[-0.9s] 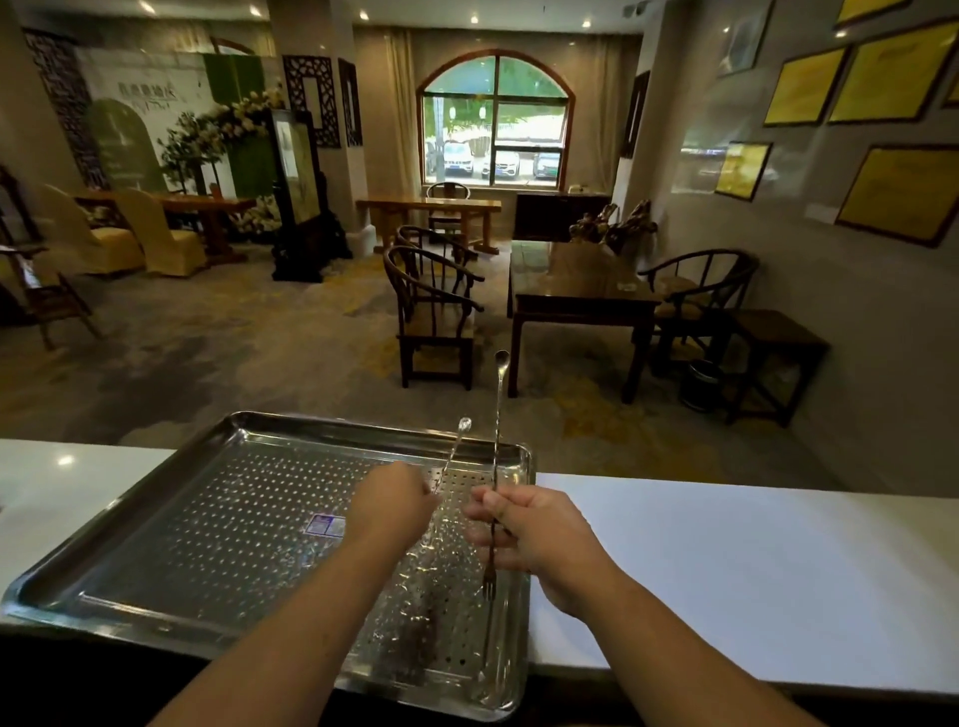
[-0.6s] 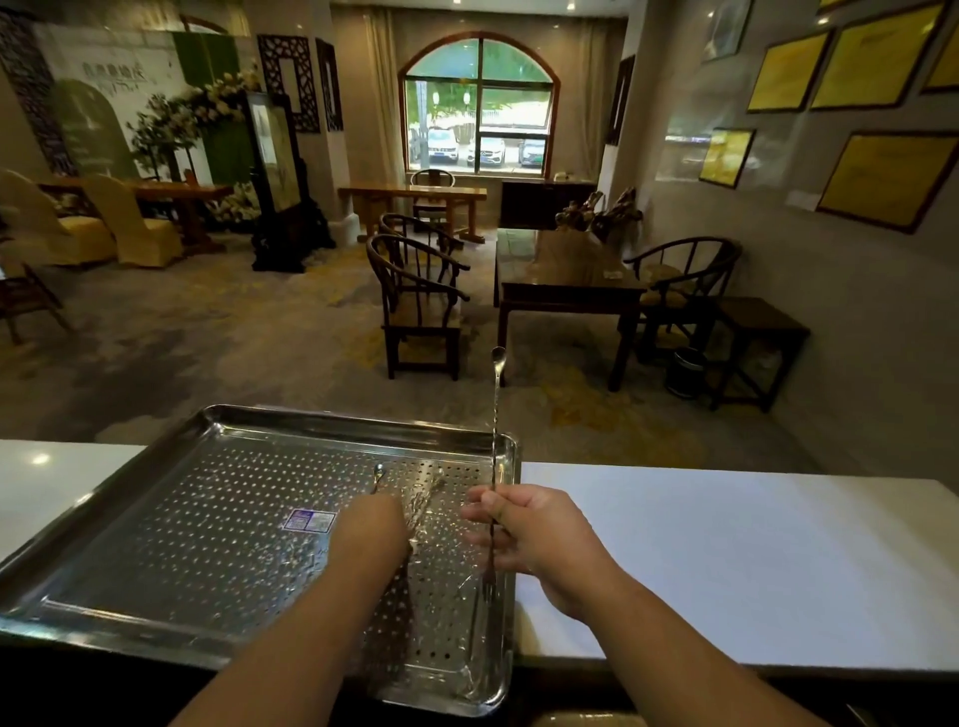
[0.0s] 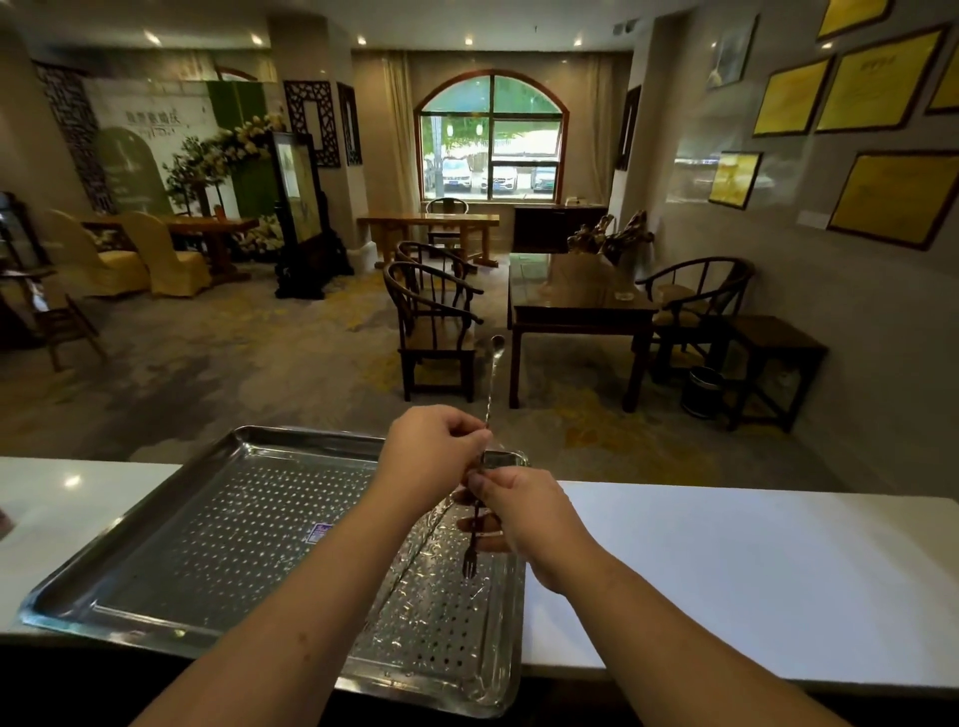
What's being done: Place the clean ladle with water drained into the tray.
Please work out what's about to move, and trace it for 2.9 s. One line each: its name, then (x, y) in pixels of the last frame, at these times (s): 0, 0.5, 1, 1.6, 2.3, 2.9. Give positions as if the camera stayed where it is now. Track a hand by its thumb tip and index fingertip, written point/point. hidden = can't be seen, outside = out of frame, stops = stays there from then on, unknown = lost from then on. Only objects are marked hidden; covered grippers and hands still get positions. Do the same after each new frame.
perforated steel tray: (297, 550) (297, 550) (297, 550) (297, 550) (314, 577) (322, 567)
long thin metal bar spoon: (415, 552) (417, 552) (419, 553) (415, 555) (441, 551) (442, 550)
long metal bar spoon with fork end: (482, 457) (454, 562) (462, 570) (457, 570) (485, 554) (489, 560)
left hand: (487, 431)/(489, 431) (470, 539)/(473, 544) (408, 548)/(408, 552) (409, 546)/(410, 554) (434, 546)/(436, 555) (433, 546)/(433, 553)
right hand: (475, 475)/(459, 485) (470, 588)/(469, 573) (464, 602)/(462, 591) (465, 592)/(457, 589) (504, 570)/(494, 577) (500, 581)/(491, 589)

